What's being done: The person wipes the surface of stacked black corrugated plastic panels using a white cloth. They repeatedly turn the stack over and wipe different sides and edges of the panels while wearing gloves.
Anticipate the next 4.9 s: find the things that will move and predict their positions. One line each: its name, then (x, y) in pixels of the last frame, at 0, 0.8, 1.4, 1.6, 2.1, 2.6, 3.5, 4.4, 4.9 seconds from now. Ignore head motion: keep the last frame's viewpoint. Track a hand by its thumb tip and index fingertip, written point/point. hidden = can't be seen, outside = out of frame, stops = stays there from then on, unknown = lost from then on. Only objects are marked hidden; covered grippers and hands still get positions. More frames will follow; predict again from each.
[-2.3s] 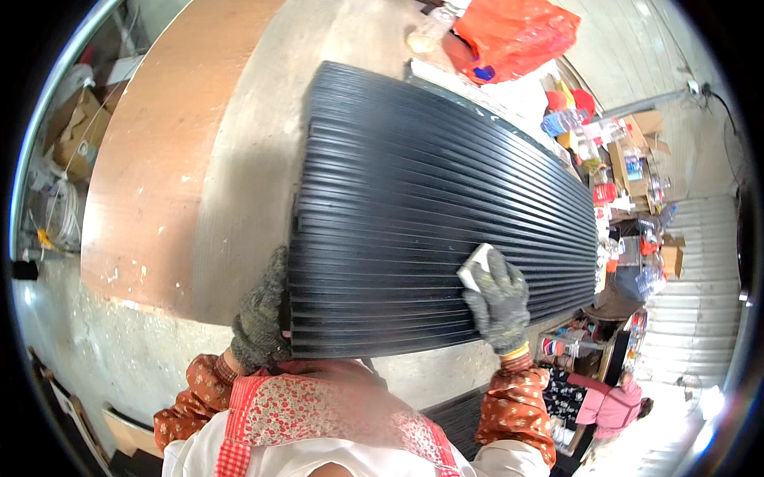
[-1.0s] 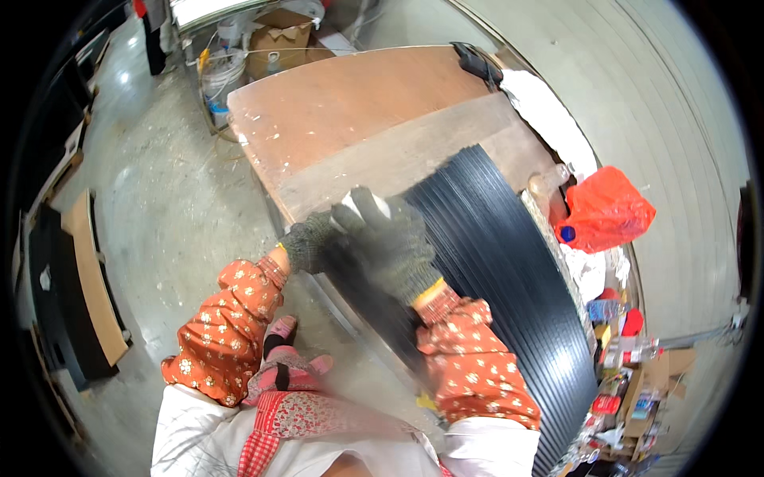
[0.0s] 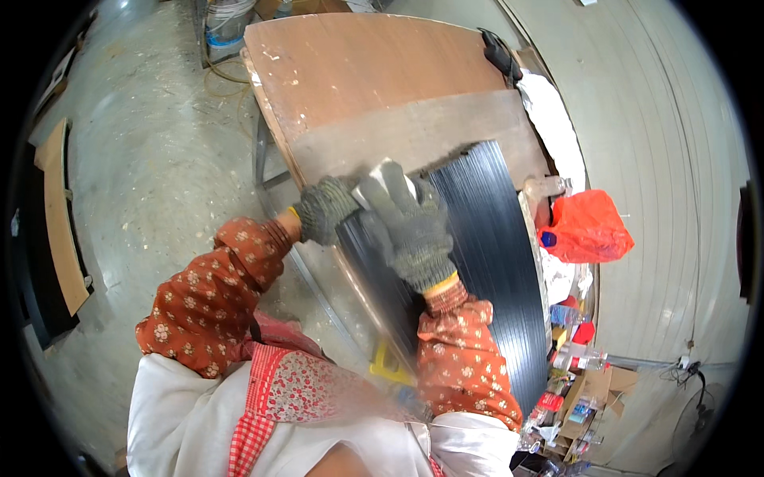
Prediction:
white folded wiping cloth: (384, 185) (413, 278) (455, 383) (432, 356) (391, 269) (375, 206) (471, 412) (441, 370) (461, 428)
left hand: (339, 237)/(369, 198) (360, 233)/(394, 178) (346, 214)/(385, 171) (349, 219)/(387, 175) (352, 229)/(387, 177) (354, 241)/(372, 192) (357, 274)/(414, 258) (353, 286)/(425, 280) (350, 291)/(422, 281)
right hand: (371, 225)/(372, 192) (394, 312)/(395, 284) (426, 397)/(430, 379) (416, 380)/(418, 364) (371, 302)/(372, 274) (346, 243)/(350, 206) (454, 413)/(473, 408) (414, 367)/(438, 357) (448, 423)/(463, 418)

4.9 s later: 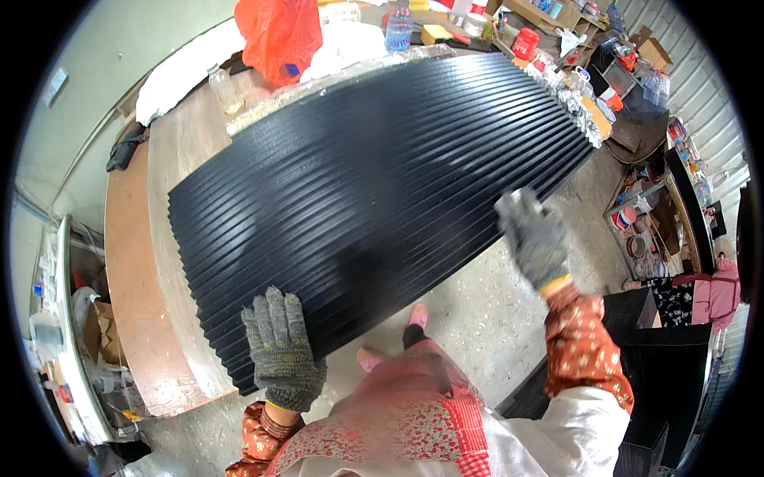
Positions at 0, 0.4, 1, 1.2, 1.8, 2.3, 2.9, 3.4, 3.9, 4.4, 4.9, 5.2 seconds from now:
white folded wiping cloth: (516, 205) (481, 233) (519, 165) (525, 167) (487, 156) (492, 150) (412, 199) (374, 222) (329, 266) (349, 308) (438, 260) (434, 279)
left hand: (313, 352)/(289, 296) (306, 359)/(282, 300) (278, 358)/(286, 308) (274, 274)/(280, 218) (296, 280)/(310, 233) (281, 358)/(289, 335) (298, 350)/(275, 304) (306, 327)/(254, 337) (341, 296)/(313, 323) (335, 295)/(311, 309) (336, 307)/(313, 319) (339, 303)/(315, 318)
right hand: (504, 223)/(502, 199) (482, 264)/(464, 239) (507, 180)/(514, 160) (512, 178)/(520, 160) (475, 174)/(490, 147) (488, 171)/(487, 144) (433, 209)/(410, 204) (408, 233)/(377, 234) (356, 267)/(331, 278) (376, 298)/(360, 318) (450, 261)/(439, 266) (460, 278)/(450, 296)

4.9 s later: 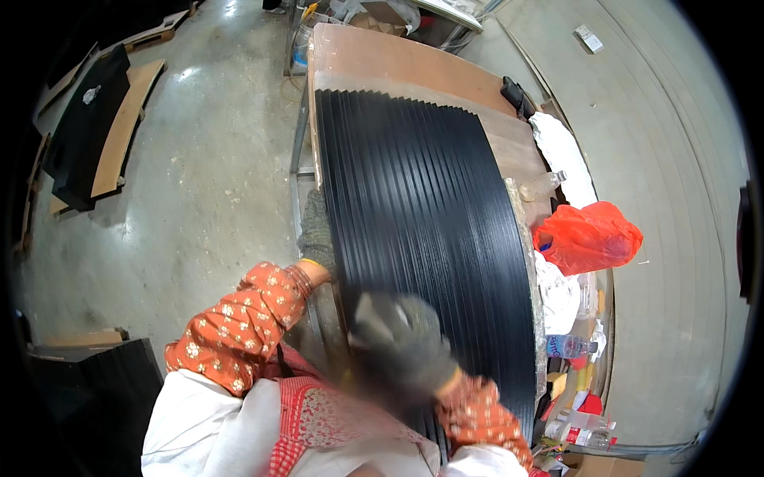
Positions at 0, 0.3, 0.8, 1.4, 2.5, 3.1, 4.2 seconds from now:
white folded wiping cloth: (372, 318) (357, 307) (384, 239) (448, 329) (485, 407) (484, 338) (491, 352)
left hand: (350, 222)/(345, 199) (352, 226)/(345, 201) (347, 210)/(340, 195) (331, 242)/(324, 207) (458, 425)/(495, 413) (454, 339)/(485, 348) (473, 353)/(495, 354)
right hand: (365, 332)/(369, 316) (346, 336)/(337, 315) (369, 260)/(377, 232) (425, 340)/(445, 318) outside outside outside

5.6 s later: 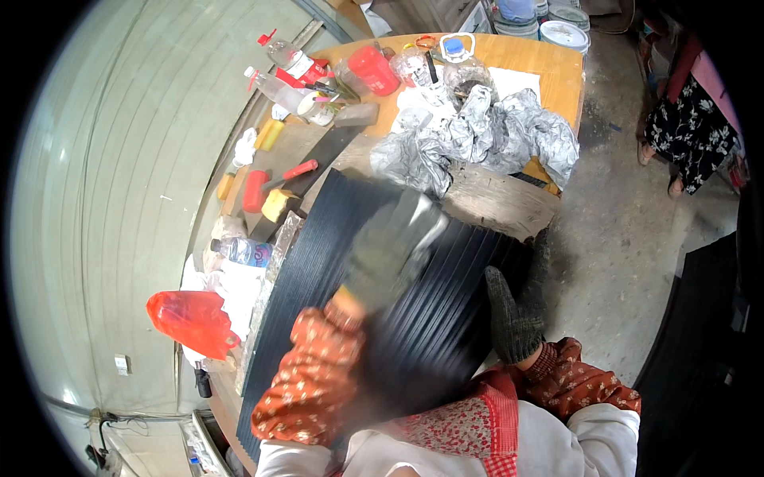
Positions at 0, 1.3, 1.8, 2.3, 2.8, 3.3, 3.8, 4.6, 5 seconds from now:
white folded wiping cloth: (424, 221) (328, 432) (460, 234) (369, 391) (458, 268) (381, 392) (476, 255) (495, 230) (355, 454)
left hand: (423, 250)/(437, 216) (340, 454)/(332, 435) (457, 275)/(465, 237) (377, 415)/(377, 388) (454, 305)/(470, 267) (387, 421)/(386, 395) (474, 294)/(488, 256) (496, 267)/(509, 230) (368, 473)/(361, 454)
right hand: (492, 274)/(541, 234) (518, 261)/(548, 228) (482, 297)/(517, 258) (498, 291)/(529, 251) (500, 293)/(530, 256) (506, 277)/(512, 259) (473, 341)/(471, 302) (458, 370)/(459, 347) (478, 355)/(460, 338)

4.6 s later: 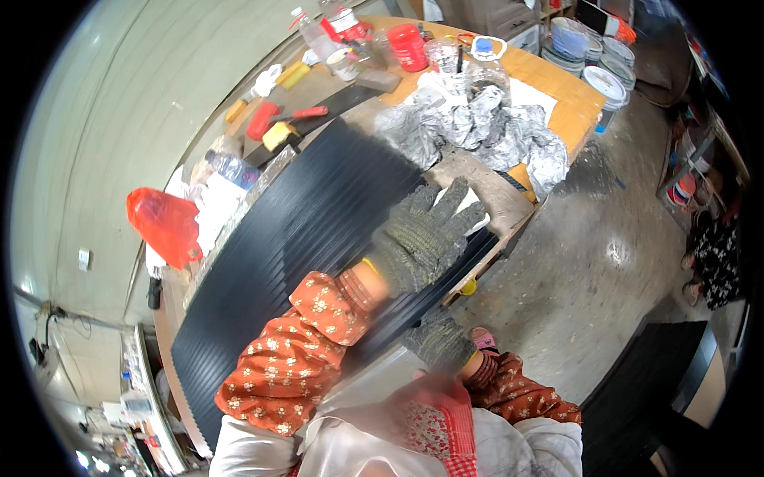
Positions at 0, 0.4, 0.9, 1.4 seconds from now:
white folded wiping cloth: (466, 207) (274, 387) (451, 231) (230, 418)
left hand: (457, 242)/(479, 212) (281, 411)/(279, 388) (459, 268)/(456, 231) (242, 418)/(228, 408)
right hand: (394, 338)/(402, 317) (417, 328)/(405, 306) (445, 335)/(443, 310) (458, 305)/(444, 287)

